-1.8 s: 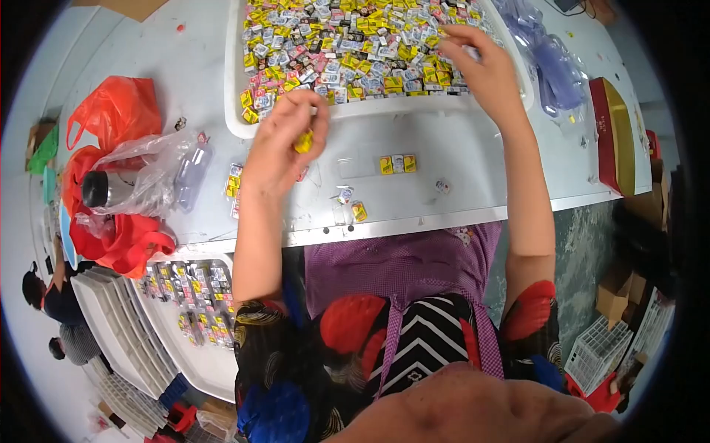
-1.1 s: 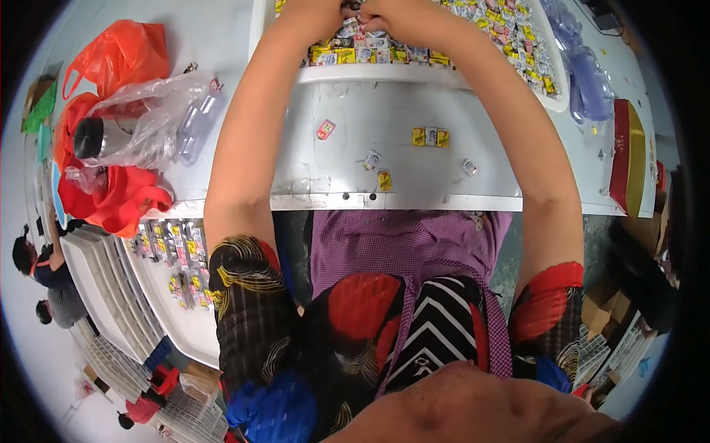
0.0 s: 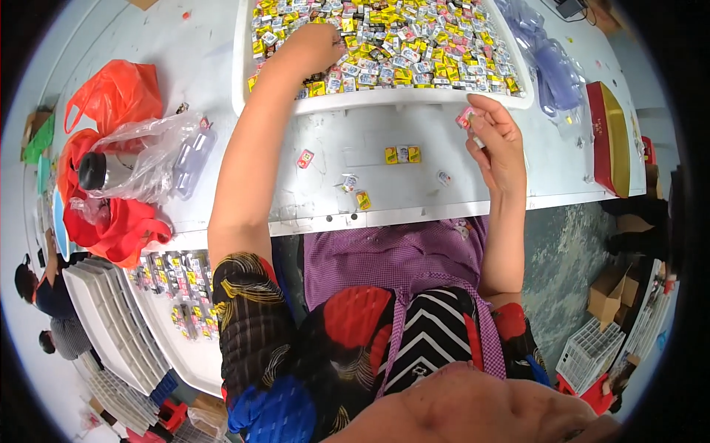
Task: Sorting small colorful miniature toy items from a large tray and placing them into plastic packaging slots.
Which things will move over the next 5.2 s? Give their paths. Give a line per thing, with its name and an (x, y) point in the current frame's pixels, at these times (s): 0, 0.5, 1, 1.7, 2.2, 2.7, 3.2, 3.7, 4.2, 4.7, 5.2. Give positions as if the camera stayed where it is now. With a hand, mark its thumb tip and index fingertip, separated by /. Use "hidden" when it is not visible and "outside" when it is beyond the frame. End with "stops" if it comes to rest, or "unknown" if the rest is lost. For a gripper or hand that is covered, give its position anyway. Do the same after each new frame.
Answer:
pink miniature carton: (466, 116) (430, 144) (381, 154) (380, 159) stops
yellow miniature carton: hidden hidden hidden hidden hidden hidden hidden (338, 140) (348, 163) (340, 163) (331, 164)
black miniature carton: hidden hidden (406, 159) hidden hidden hidden hidden (428, 143) hidden hidden hidden
white and blue miniature cartons: hidden hidden hidden hidden hidden hidden hidden hidden (447, 132) (435, 145) (455, 145)
left hand: (341, 53)/(330, 49) (340, 52)/(332, 46) (357, 129)/(350, 120) (363, 169)/(361, 164) (366, 172)/(359, 166) (362, 165)/(357, 159) (368, 176)/(359, 164) (333, 144)/(339, 131) (349, 169)/(351, 157) (342, 178)/(346, 167) (331, 168)/(334, 161)
right hand: (470, 117)/(465, 100) (433, 144)/(428, 132) (387, 159)/(382, 151) (390, 158)/(386, 154) (390, 160)/(385, 156) (390, 162)/(385, 159) (387, 161)/(382, 157) (429, 127)/(416, 114) (456, 124)/(450, 108) (438, 135)/(430, 120) (456, 130)/(449, 118)

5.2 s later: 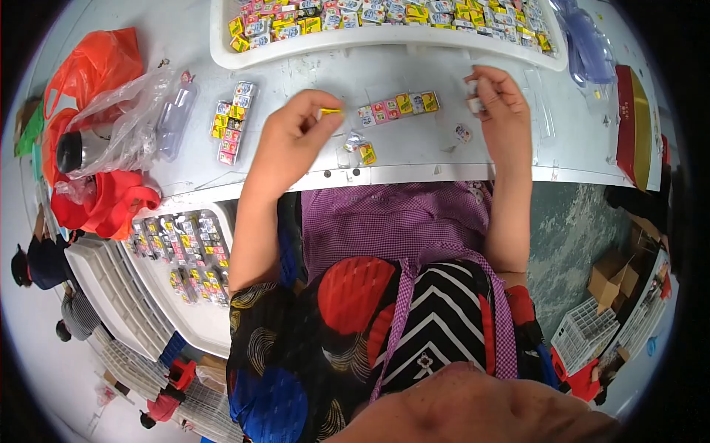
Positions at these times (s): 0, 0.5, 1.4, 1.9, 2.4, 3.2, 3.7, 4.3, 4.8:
black miniature carton: hidden hidden outside (349, 113) (359, 121) hidden hidden hidden hidden
yellow miniature carton: (330, 112) (264, 112) hidden hidden hidden (340, 100) (367, 85) (376, 98) (374, 99)
yellow miniature carton: hidden (264, 142) hidden hidden hidden (335, 130) hidden hidden hidden
white and blue miniature cartons: (475, 97) (516, 135) hidden hidden hidden hidden hidden (486, 84) hidden
left hand: (330, 117)/(333, 108) (248, 99)/(268, 97) outside (347, 123)/(343, 108) (351, 122)/(347, 112) (339, 101)/(349, 73) (369, 94)/(367, 79) (367, 95)/(367, 89) (365, 103)/(365, 87)
right hand: (477, 81)/(469, 68) (515, 110)/(503, 105) outside outside outside (398, 83)/(395, 80) (444, 69)/(435, 57) (492, 55)/(470, 41) outside

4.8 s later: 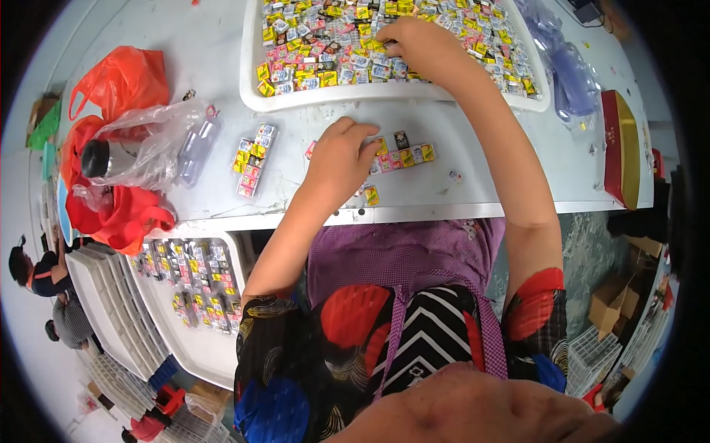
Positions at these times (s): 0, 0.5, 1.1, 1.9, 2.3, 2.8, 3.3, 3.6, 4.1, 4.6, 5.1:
clear plastic blister pack: (397, 157) (397, 157) (397, 157) (397, 147) (258, 148) stops
black miniature carton: (401, 140) (401, 140) (401, 140) (387, 133) hidden hidden hidden hidden hidden hidden hidden
black miniature carton: (388, 44) (399, 136) (406, 138) (396, 127) hidden hidden hidden hidden hidden hidden hidden
left hand: (372, 148)/(373, 134) (357, 159)/(360, 140) (339, 148)/(355, 125) (376, 129)/(366, 129) (228, 147)/(225, 154) (265, 91)/(255, 72) (286, 35)/(271, 16) (283, 37)/(266, 19) (282, 38)/(263, 23) (282, 39)/(263, 26) (281, 49)/(264, 27)
right hand: (385, 47)/(382, 36) (404, 128)/(401, 124) (412, 133)/(408, 124) (452, 149)/(450, 140) (455, 141)/(450, 129) (457, 150)/(448, 130) (441, 153)/(445, 131) (471, 134)/(480, 113) outside (399, 13)/outside outside

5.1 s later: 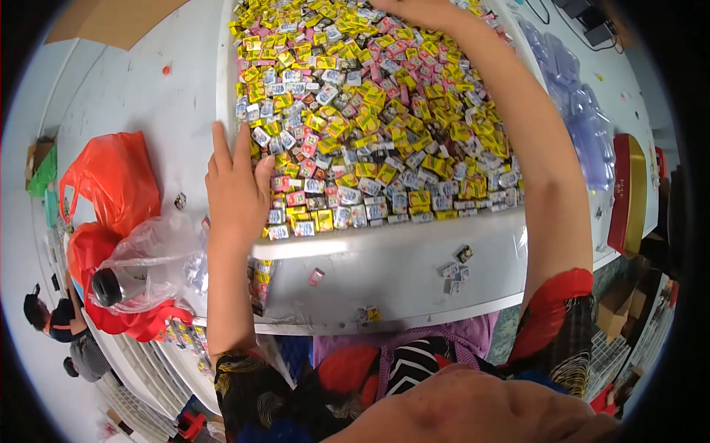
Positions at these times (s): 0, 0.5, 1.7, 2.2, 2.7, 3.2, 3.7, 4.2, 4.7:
left hand: (263, 159)/(239, 129) (269, 172)/(244, 133) outside (328, 4)/(329, 22) outside outside (363, 26)/(350, 29) (336, 110)/(334, 100) (336, 128)/(333, 105)
right hand: (373, 7)/outside (391, 41)/(387, 28) outside (370, 4)/(371, 9) outside outside (357, 7)/(383, 14) (450, 94)/(441, 91) (419, 129)/(411, 100)

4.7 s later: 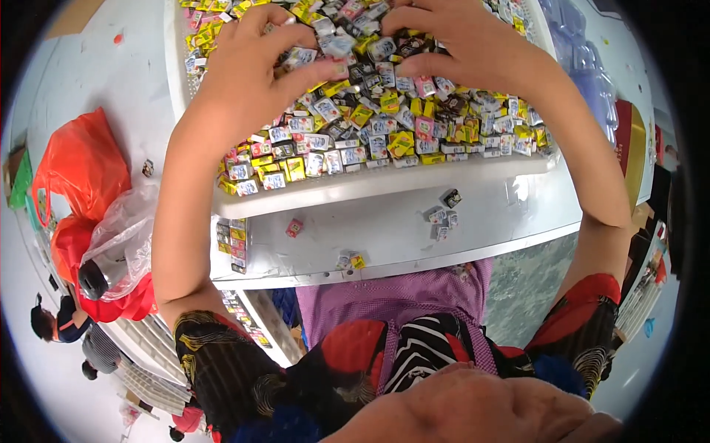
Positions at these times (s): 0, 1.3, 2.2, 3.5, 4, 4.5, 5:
clear plastic blister pack: (518, 197) (520, 210) (408, 227) (413, 263) (408, 258) (413, 287) (413, 287)
black miniature carton: (451, 198) (451, 198) (451, 198) (451, 198) (451, 198) (451, 198) (410, 232)
white and blue miniature cartons: (442, 223) (442, 223) (449, 221) (415, 246) (411, 244) (427, 266) (427, 266)
left hand: (307, 65)/(301, 39) (350, 224)/(363, 207) (384, 204)/(387, 180) (403, 224)/(395, 209) (400, 228)/(393, 214) (370, 218)/(379, 203) (359, 211)/(362, 199)
right hand: (407, 64)/(396, 31) (519, 212)/(523, 200) (451, 216)/(455, 204) (420, 219)/(414, 206) (425, 217)/(415, 201) (453, 208)/(458, 183) (419, 223)/(409, 215)

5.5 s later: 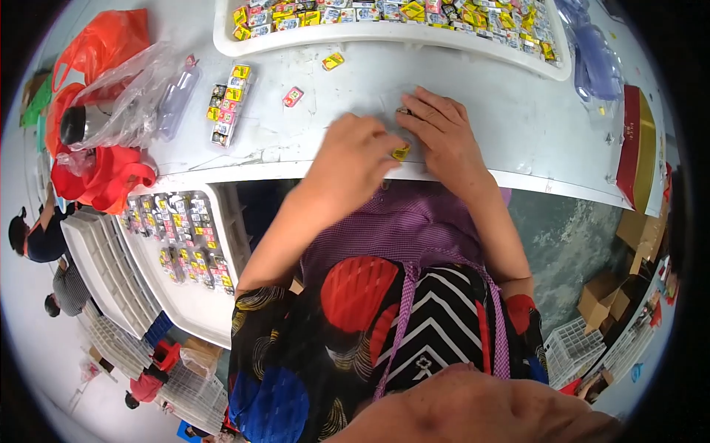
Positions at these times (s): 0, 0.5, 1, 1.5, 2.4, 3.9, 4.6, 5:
yellow miniature carton: (399, 152) (387, 128) (409, 127) (402, 125) stops
black miniature carton: (404, 113) (407, 116) (411, 119) stops
pink miniature carton: hidden hidden hidden hidden (407, 53) (387, 129) stops
pink miniature carton: hidden hidden hidden (509, 1) (544, 34) hidden (436, 109) (426, 119)
left hand: (389, 163)/(398, 145) (383, 137)/(389, 115) (398, 140)/(402, 121) (441, 14)/outside (407, 69)/(402, 49) (367, 149)/(377, 135) (383, 146)/(383, 135) (377, 141)/(384, 131)
right hand: (421, 134)/(402, 118) (429, 141)/(409, 121) (421, 142)/(418, 125) (508, 7)/(507, 0) (557, 40)/(554, 29) (545, 267)/(502, 280) (435, 114)/(429, 97) (431, 124)/(425, 109)

